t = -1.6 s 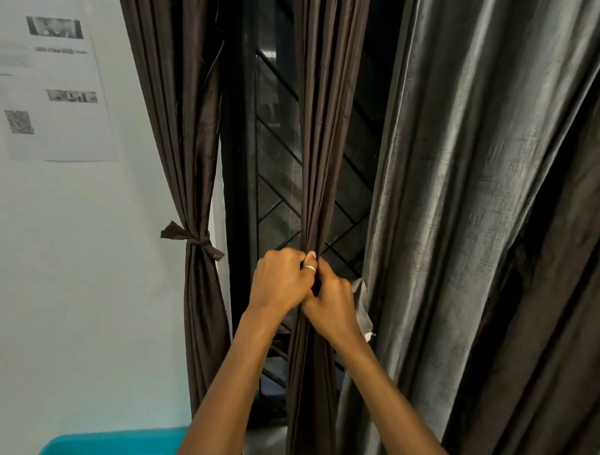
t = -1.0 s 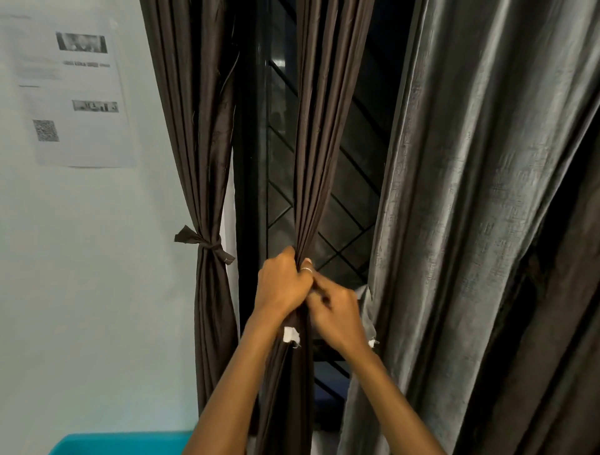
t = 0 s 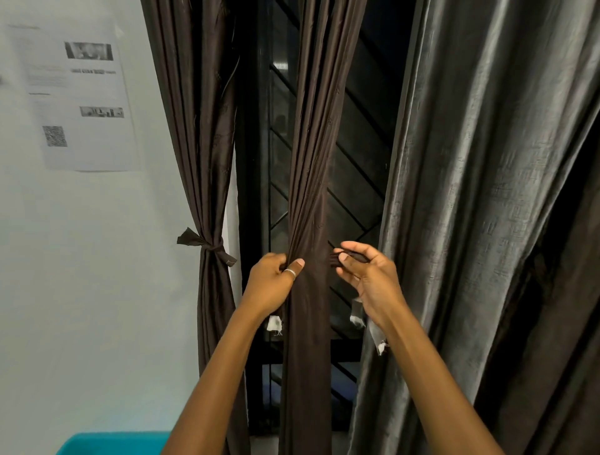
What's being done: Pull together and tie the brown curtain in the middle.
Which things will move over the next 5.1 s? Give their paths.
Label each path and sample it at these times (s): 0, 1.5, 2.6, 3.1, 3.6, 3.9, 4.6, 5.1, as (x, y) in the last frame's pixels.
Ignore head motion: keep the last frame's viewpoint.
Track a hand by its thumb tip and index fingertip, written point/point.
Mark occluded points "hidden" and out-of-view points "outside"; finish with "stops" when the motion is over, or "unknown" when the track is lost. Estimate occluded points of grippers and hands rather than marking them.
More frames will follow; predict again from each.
brown fabric tie: (339, 257) (312, 274) (298, 267) (301, 263) (299, 267) (297, 271) (299, 274) (305, 273)
left hand: (301, 259)/(289, 279) (314, 256)/(306, 285) (293, 269)/(301, 269) (291, 271)/(298, 266) (301, 277)/(300, 268) (294, 268)/(296, 269) (292, 261)/(296, 259) (292, 265)/(293, 259)
right hand: (341, 259)/(341, 246) (297, 297)/(323, 245) (307, 274)/(303, 267) (297, 254)/(311, 244) (298, 252)/(307, 254) (302, 281)/(291, 264) (306, 282)/(302, 273) (318, 280)/(320, 277)

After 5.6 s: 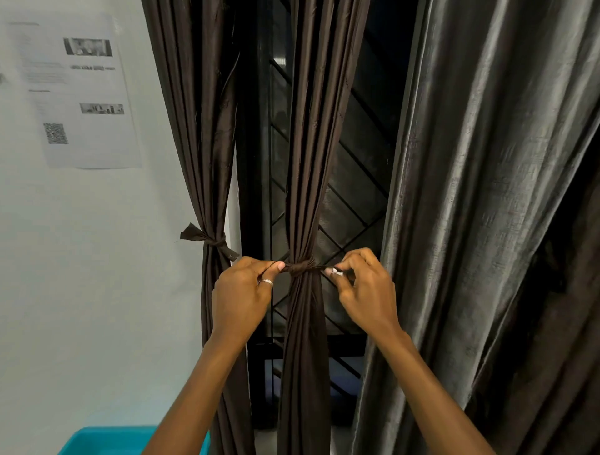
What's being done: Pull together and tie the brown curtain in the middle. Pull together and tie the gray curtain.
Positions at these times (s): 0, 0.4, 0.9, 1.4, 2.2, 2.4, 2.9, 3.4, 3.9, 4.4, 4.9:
brown curtain: (303, 230) (308, 231) (328, 231) stops
gray textured curtain: (466, 216) (466, 216) (466, 216) (466, 216) (413, 250) (394, 246) (421, 249) (537, 257) (591, 275) (562, 270) (545, 269)
brown fabric tie: (302, 267) (309, 265) (329, 247) stops
gray fabric tie: (379, 301) (379, 301) (379, 301) (379, 301) (367, 293) (367, 297) (391, 341) (428, 358) (450, 377) (409, 371) (405, 370)
left hand: (278, 264)/(275, 261) (290, 260)/(286, 269) (326, 276)/(317, 273) (339, 322)/(355, 321) (345, 307)/(348, 301) (361, 299)/(359, 296) (389, 287)/(381, 305) (404, 296)/(401, 314) (415, 306)/(413, 327) (401, 303)/(396, 323) (398, 303)/(390, 319)
right hand: (330, 270)/(340, 273) (331, 275)/(338, 277) (368, 293)/(368, 298) (403, 330)/(402, 334) (373, 289)/(379, 296) (371, 296)/(376, 302) (383, 301)/(379, 308) (406, 309)/(410, 326) (421, 329)/(425, 339) (427, 323)/(420, 322) (440, 299)/(449, 302)

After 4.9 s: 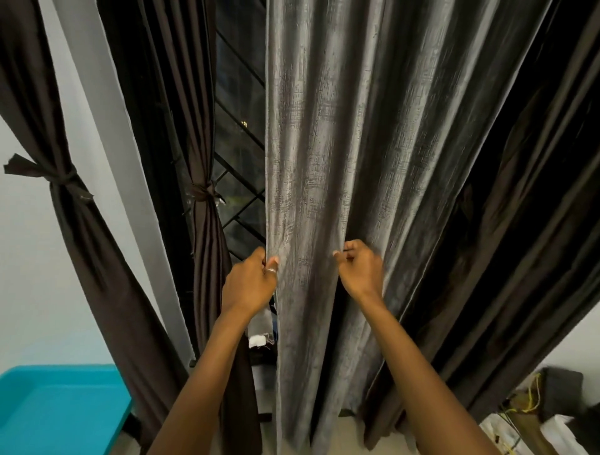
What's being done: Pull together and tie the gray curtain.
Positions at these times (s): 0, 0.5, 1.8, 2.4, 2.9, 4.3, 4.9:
gray textured curtain: (352, 216) (330, 215) (354, 213) (352, 204) (343, 208) (360, 211) (362, 202)
gray fabric tie: (260, 326) (230, 319) (282, 332) (276, 329) (255, 321) (292, 330) (289, 322)
left hand: (275, 256)/(265, 272) (249, 250)/(239, 268) (302, 249)/(293, 272) (292, 247)/(285, 271) (270, 241)/(264, 265) (321, 252)/(306, 274) (310, 247)/(302, 271)
right hand: (334, 251)/(342, 255) (364, 259)/(370, 272) (300, 268)/(299, 272) (354, 253)/(382, 238) (401, 252)/(409, 273) (318, 271)/(316, 285) (366, 254)/(369, 248)

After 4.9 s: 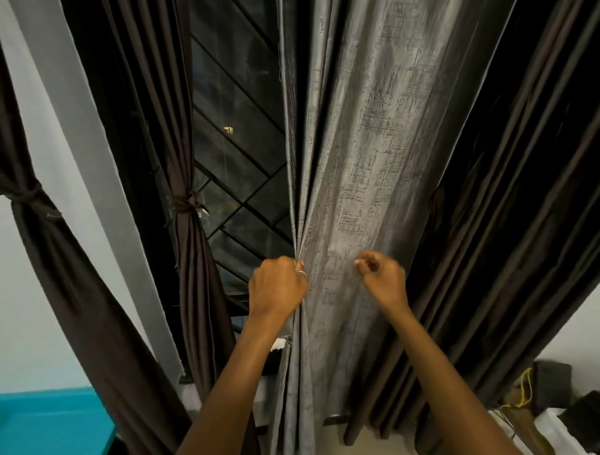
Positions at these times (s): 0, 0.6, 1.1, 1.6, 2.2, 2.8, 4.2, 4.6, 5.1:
gray textured curtain: (352, 216) (357, 214) (376, 221) (379, 228) (372, 233) (379, 232) (385, 225) (383, 227) (352, 223)
gray fabric tie: (280, 338) (290, 333) (325, 328) (333, 324) (323, 325) (339, 337) (326, 339) (342, 339) (332, 341)
left hand: (299, 258)/(292, 284) (301, 258)/(295, 286) (327, 256)/(323, 282) (338, 259)/(336, 282) (336, 258)/(332, 280) (350, 258)/(339, 281) (335, 262)/(329, 290) (350, 265)/(344, 291) (345, 265)/(341, 289)
right hand: (357, 261)/(360, 255) (367, 241)/(379, 247) (384, 266)/(391, 277) (346, 270)/(346, 283) (342, 270)/(337, 273) (346, 274)/(342, 285) (425, 271)/(426, 282) (404, 292)/(417, 311) (343, 293)/(341, 296)

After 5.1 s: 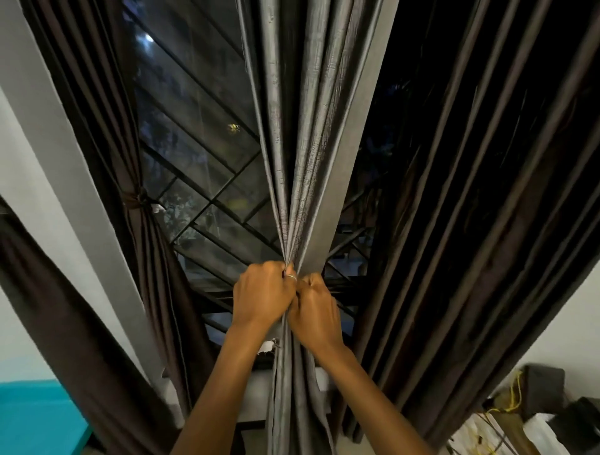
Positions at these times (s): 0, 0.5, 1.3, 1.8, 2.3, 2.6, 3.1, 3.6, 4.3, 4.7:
gray fabric tie: (269, 340) (286, 329) (286, 329) (250, 344) (279, 332) (290, 337) (284, 344) (271, 345) (326, 279) (321, 280)
left hand: (289, 262)/(283, 287) (306, 259)/(293, 285) (296, 271)/(284, 293) (293, 278)/(300, 284) (295, 264)/(279, 290) (297, 266)/(289, 289) (322, 264)/(299, 279) (302, 272)/(295, 269) (311, 280)/(315, 264) (309, 279)/(314, 264)
right hand: (293, 291)/(292, 294) (282, 299)/(291, 285) (318, 262)/(326, 251) (306, 283)/(299, 271) (319, 275)/(326, 276) (301, 290)/(306, 288) (292, 296)/(297, 282) (292, 307)/(298, 281) (311, 288)/(309, 274) (316, 281)/(310, 270)

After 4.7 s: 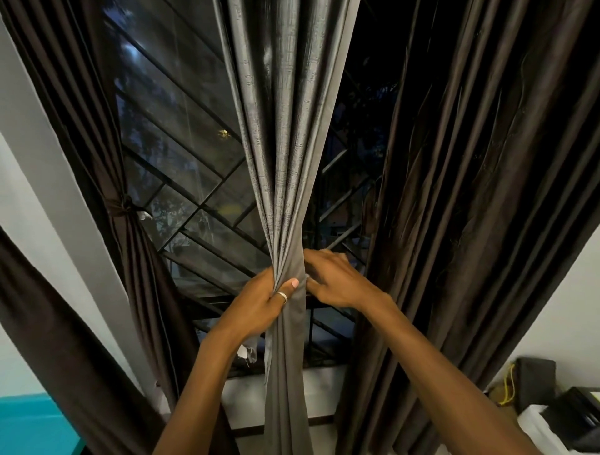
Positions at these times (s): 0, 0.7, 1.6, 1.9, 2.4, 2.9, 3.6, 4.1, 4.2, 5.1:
gray fabric tie: (308, 280) (318, 286) (314, 268) (311, 258) (311, 268) (318, 264) (289, 299) (284, 302) (284, 302) (293, 282)
left hand: (296, 278)/(301, 264) (292, 279)/(291, 273) (288, 277)/(290, 261) (288, 275)/(289, 261) (292, 279)/(295, 267) (287, 275)/(281, 270) (276, 267)/(267, 285) (276, 267)/(280, 281) (276, 267)/(280, 281) (296, 283)/(299, 280)
right hand: (304, 281)/(298, 271) (302, 273)/(294, 273) (305, 283)/(284, 263) (302, 263)/(290, 267) (290, 258)/(281, 253) (308, 263)/(318, 281) (300, 273)/(282, 285) (298, 278)/(278, 281) stops

